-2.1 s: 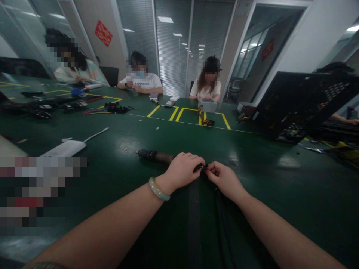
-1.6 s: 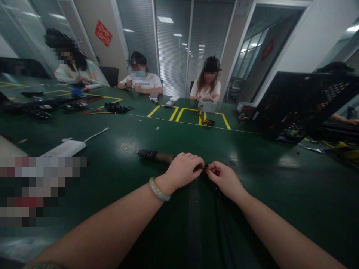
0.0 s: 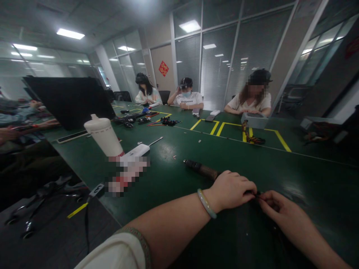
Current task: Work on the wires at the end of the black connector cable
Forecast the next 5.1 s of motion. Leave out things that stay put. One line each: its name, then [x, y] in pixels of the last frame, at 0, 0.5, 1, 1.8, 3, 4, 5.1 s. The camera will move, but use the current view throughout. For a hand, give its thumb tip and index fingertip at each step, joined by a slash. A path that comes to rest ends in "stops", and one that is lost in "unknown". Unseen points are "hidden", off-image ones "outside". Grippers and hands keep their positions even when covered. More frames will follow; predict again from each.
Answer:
right hand: [258, 201]/[258, 202] [258, 201]/[258, 202] [261, 201]/[261, 202] [262, 202]/[261, 201] [262, 202]/[261, 202] [267, 205]/[266, 204] [261, 202]/[259, 200]

